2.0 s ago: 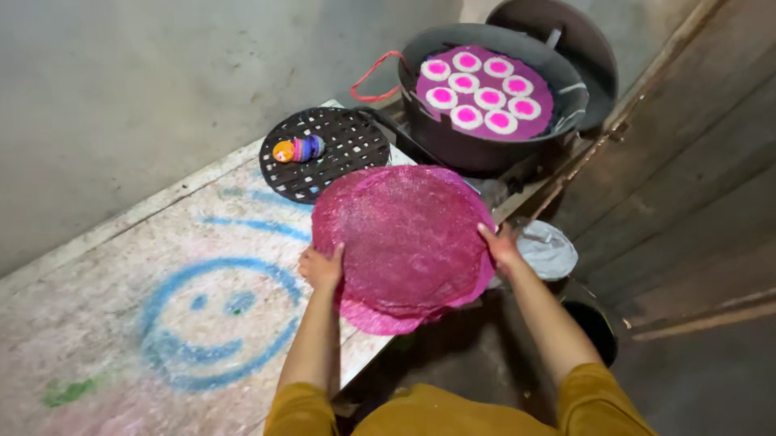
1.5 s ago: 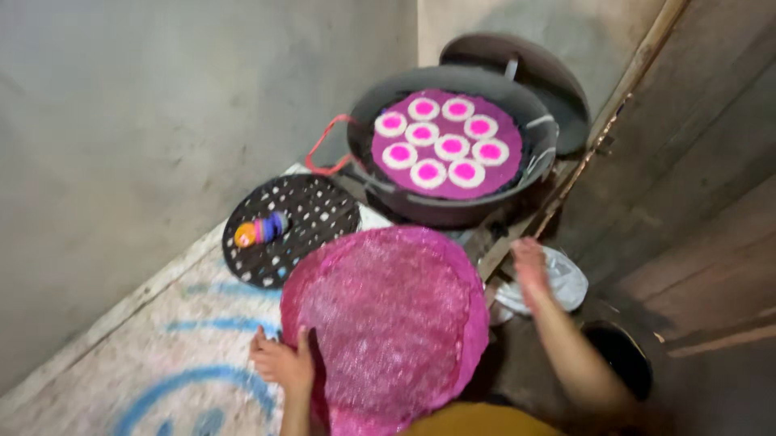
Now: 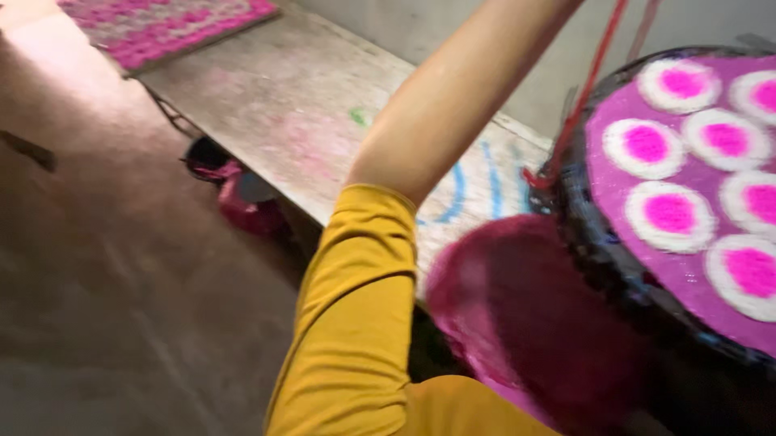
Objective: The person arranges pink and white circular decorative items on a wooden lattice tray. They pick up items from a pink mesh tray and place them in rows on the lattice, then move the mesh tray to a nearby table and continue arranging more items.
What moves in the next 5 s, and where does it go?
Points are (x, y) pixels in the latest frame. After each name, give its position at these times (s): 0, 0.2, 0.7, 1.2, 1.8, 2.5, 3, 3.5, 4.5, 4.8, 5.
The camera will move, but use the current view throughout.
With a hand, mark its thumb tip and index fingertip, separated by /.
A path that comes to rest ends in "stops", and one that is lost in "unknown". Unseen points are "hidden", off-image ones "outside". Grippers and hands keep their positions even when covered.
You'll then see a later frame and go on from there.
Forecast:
black woven steamer tray: (715, 212) (547, 218) (393, 134) (423, 126) (412, 100) (412, 100) (412, 100) (379, 91) (457, 120) (565, 125) (530, 71)
pink mesh sheet with white-rimmed discs: (715, 188) (551, 209) (399, 136) (430, 141) (435, 127) (433, 129) (354, 69) (268, 76) stops
left hand: (620, 45)/(615, 55) (505, 16)/(509, 23) (312, 44)/(315, 53) (361, 133)/(358, 122) (380, 113)/(380, 114) (393, 113)/(396, 111) (306, 50)/(314, 46) (300, 122)/(301, 122) (360, 133)/(358, 116) (352, 152)/(354, 133) (338, 156)/(340, 139)
right hand: outside/(767, 235) (691, 210)/(681, 212) (545, 155)/(540, 160) (513, 187)/(520, 188) (499, 177)/(503, 179) (509, 174)/(512, 177) (419, 84)/(419, 75) (450, 150)/(466, 143) (544, 223)/(553, 223) (620, 245)/(635, 241) (558, 197)/(574, 197)

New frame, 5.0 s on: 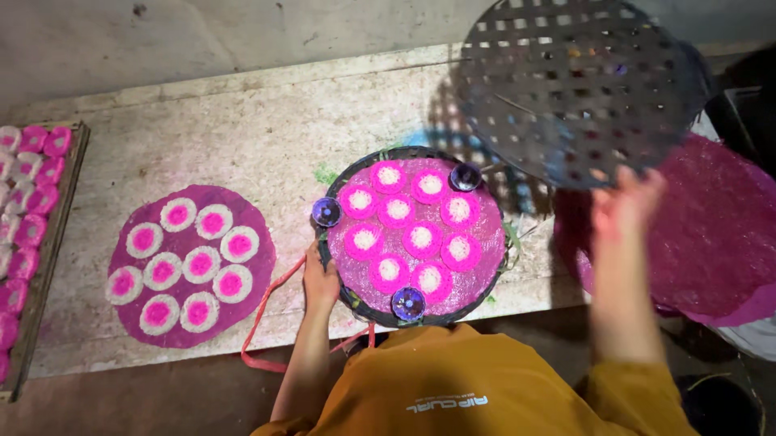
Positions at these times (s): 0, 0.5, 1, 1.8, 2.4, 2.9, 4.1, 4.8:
black woven steamer tray: (580, 91) (460, 118) stops
pink mesh sheet with ten pink discs: (415, 236) (415, 236) (415, 236) (415, 236) (455, 239) (379, 224) (232, 269) (232, 269)
black woven tray with green cord: (413, 239) (413, 239) (413, 239) (413, 239) (413, 239) (472, 239) (561, 100) (662, 167)
small blue cup: (326, 212) (326, 212) (299, 259) (488, 216) (539, 214) (539, 214) (539, 214) hidden
small blue cup: (464, 177) (464, 177) (363, 311) (489, 216) (539, 214) (539, 214) (539, 214) hidden
small blue cup: (407, 304) (407, 304) (371, 318) (492, 217) (539, 214) (539, 214) (539, 214) hidden
small blue cup: hidden hidden hidden hidden hidden hidden (371, 198) (367, 297)
small blue cup: hidden hidden hidden hidden hidden hidden (380, 281) (365, 300)
small blue cup: hidden hidden hidden hidden hidden hidden (509, 212) (531, 221)
left hand: (332, 263)/(318, 240) (319, 241)/(283, 219) (326, 267)/(306, 232) (315, 252)/(294, 226) (369, 212)/(367, 211) (301, 172)/(312, 193) (389, 217)/(366, 187) (375, 315)/(365, 276)
right hand: (625, 169)/(644, 158) (475, 157)/(505, 126) (389, 330)/(363, 296) (488, 219)/(516, 189) (531, 226)/(536, 229) (528, 229)/(539, 221) (633, 132)/(638, 132) (524, 226)/(552, 194)

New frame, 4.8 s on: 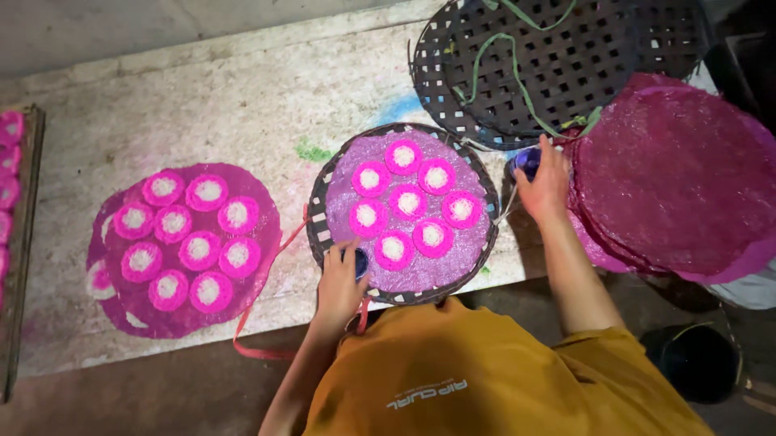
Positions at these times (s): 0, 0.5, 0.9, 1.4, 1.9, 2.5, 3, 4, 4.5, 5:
pink mesh sheet with ten pink discs: (186, 248) (186, 248) (186, 248) (186, 248) (186, 248) (183, 208) (166, 187) outside outside outside
pink mesh sheet with eight pink discs: (406, 211) (406, 211) (406, 211) (530, 200) (378, 213) (321, 217) (311, 202) outside outside outside
small blue cup: (356, 260) (561, 192) (685, 180) (685, 180) hidden hidden hidden hidden hidden hidden
small blue cup: (356, 264) (550, 191) (685, 180) (685, 180) hidden hidden hidden hidden hidden hidden
small blue cup: (526, 163) (710, 181) (710, 181) (710, 181) hidden hidden hidden hidden hidden hidden
pink disc with white center: (404, 156) (404, 156) (404, 156) (530, 144) (361, 151) (302, 164) (291, 153) outside outside outside
pink disc with white center: (370, 179) (370, 179) (370, 179) (493, 158) (334, 182) (283, 194) (273, 184) outside outside outside
pink disc with white center: (436, 177) (436, 177) (436, 177) (561, 169) (405, 161) (344, 165) (336, 160) outside outside outside
pink disc with white center: (407, 202) (407, 202) (407, 202) (539, 206) (365, 226) (281, 226) (278, 211) outside outside outside
pink disc with white center: (461, 210) (461, 210) (461, 210) (580, 208) (433, 198) (371, 195) (361, 188) outside outside outside
pink disc with white center: (433, 237) (433, 237) (433, 237) (546, 232) (410, 235) (351, 236) (345, 225) outside outside outside
pink disc with white center: (367, 217) (367, 217) (367, 217) (487, 192) (340, 222) (291, 230) (283, 224) outside outside outside
pink disc with white center: (393, 249) (393, 249) (393, 249) (520, 256) (352, 297) (246, 297) (245, 280) outside outside outside
left hand: (369, 278)/(355, 239) (483, 238)/(458, 184) (399, 218)/(382, 196) (456, 178)/(449, 173) (315, 226)/(304, 220) (267, 234)/(238, 219) (271, 233)/(260, 230) outside outside outside
right hand: (516, 171)/(546, 134) (547, 181)/(541, 165) (570, 165)/(570, 153) (586, 170)/(591, 165) (445, 144)/(450, 138) (397, 145)/(406, 141) (375, 142)/(379, 145) outside outside outside

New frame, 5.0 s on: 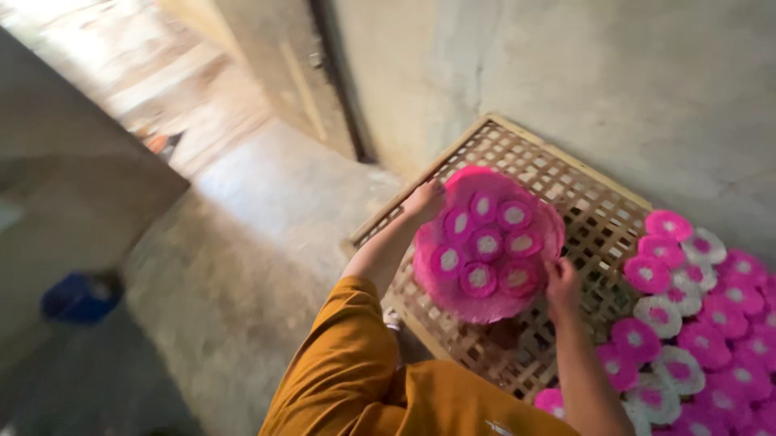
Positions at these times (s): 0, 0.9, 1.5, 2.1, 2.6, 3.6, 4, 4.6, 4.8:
pink disc with white center: (514, 216) (523, 228) (651, 292) (659, 293) stops
pink disc with white center: (483, 206) (489, 202) (489, 204) (598, 271) (642, 307) (642, 321) stops
pink disc with white center: (521, 243) (508, 260) (508, 260) (508, 260) (514, 252) (603, 335) (621, 334) (632, 350) (632, 350)
pink disc with white center: (487, 245) (489, 231) (489, 231) (489, 231) (489, 231) (489, 231) (491, 228) (583, 341) (595, 365)
pink disc with white center: (518, 279) (494, 285) stops
pink disc with white center: (478, 277) (449, 264) stops
pink disc with white center: (460, 223) (455, 208) stops
pink disc with white center: (447, 260) (439, 244) (434, 233) stops
left hand: (442, 190)/(440, 187) (534, 237)/(531, 226) (483, 205)/(475, 185) (593, 274)/(598, 266) (524, 253)/(530, 239) (603, 322)/(606, 312) (487, 234)/(488, 228) (517, 309)/(523, 294) (495, 299)/(505, 277)
right hand: (549, 253)/(548, 253) (532, 283)/(528, 283) (658, 289)/(671, 288) (617, 282)/(594, 274) (643, 311)/(659, 311) (613, 339)/(633, 335) (610, 325)/(636, 325) (577, 349)/(573, 346) (611, 374)/(598, 375)

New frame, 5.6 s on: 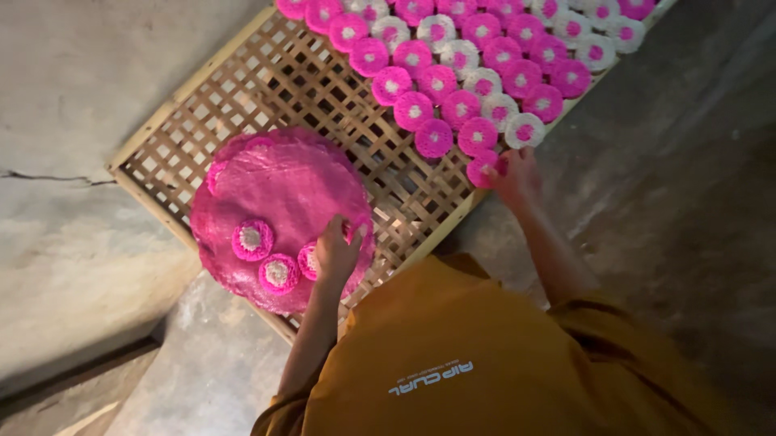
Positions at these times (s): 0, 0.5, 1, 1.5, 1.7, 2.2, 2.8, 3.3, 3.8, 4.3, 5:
pink disc with white center: (349, 233) (408, 202) (458, 173) (459, 175) stops
pink disc with white center: (314, 259) (314, 259) (314, 259) (314, 259) (314, 259) (324, 262) (458, 222) (451, 214) (442, 204) hidden hidden
pink disc with white center: (252, 240) (252, 240) (252, 240) (252, 240) (252, 240) (252, 240) (252, 240) (252, 234) (243, 237) (240, 194) (268, 19)
left hand: (360, 229)/(349, 225) (414, 208)/(406, 203) (446, 175)/(440, 165) (433, 150)/(419, 140) (435, 147)/(422, 132) (318, 263)/(303, 250) (398, 240)/(386, 220) (268, 246)/(236, 238) (234, 240)/(225, 235) (229, 202)/(214, 195) (239, 208)/(220, 199)
right hand: (489, 170)/(505, 162) (472, 173)/(474, 175) (466, 170)/(461, 155) (466, 166)/(459, 148) (466, 168)/(460, 149) (433, 215)/(425, 199) (460, 223)/(455, 214) (425, 211)/(428, 188) (312, 217)/(303, 208) (282, 163)/(278, 163) (268, 13)/outside

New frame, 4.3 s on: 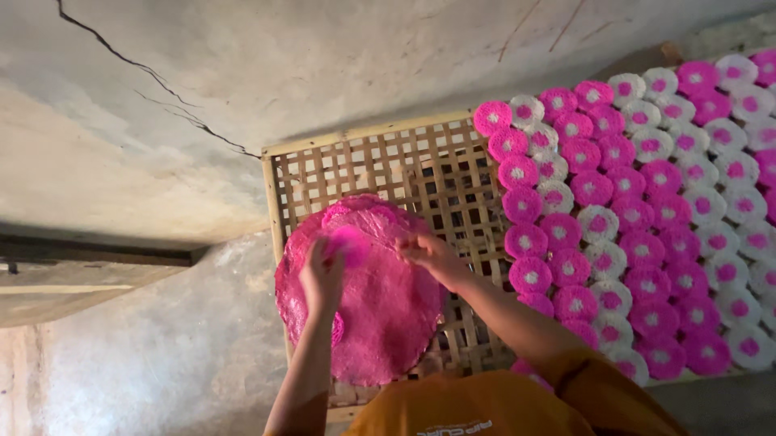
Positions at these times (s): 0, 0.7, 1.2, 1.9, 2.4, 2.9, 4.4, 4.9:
pink mesh sheet with eight pink discs: (360, 291) (360, 291) (360, 291) (350, 278) (393, 282) (613, 202) (627, 194) (627, 194)
pink disc with white center: (348, 246) (448, 126) (456, 122) stops
pink disc with white center: (336, 327) (336, 327) (319, 312) (463, 147) (468, 151) stops
pink disc with white center: hidden hidden hidden hidden (325, 214) (332, 212) (475, 183) (475, 183)
pink disc with white center: hidden hidden hidden hidden (368, 215) (368, 215) (473, 220) (480, 220)
left hand: (341, 252)/(332, 239) (345, 263)/(335, 245) (315, 323)/(310, 319) (437, 270)/(411, 229) (459, 281)/(450, 263) (373, 216)/(360, 203) (438, 227)/(431, 211) (401, 259)/(397, 254)
right hand: (403, 251)/(396, 246) (451, 122)/(453, 108) (423, 167)/(419, 155) (469, 143)/(471, 130) (449, 233)/(441, 224) (623, 210)/(627, 197) (474, 219)/(473, 210) (456, 251)/(454, 243)

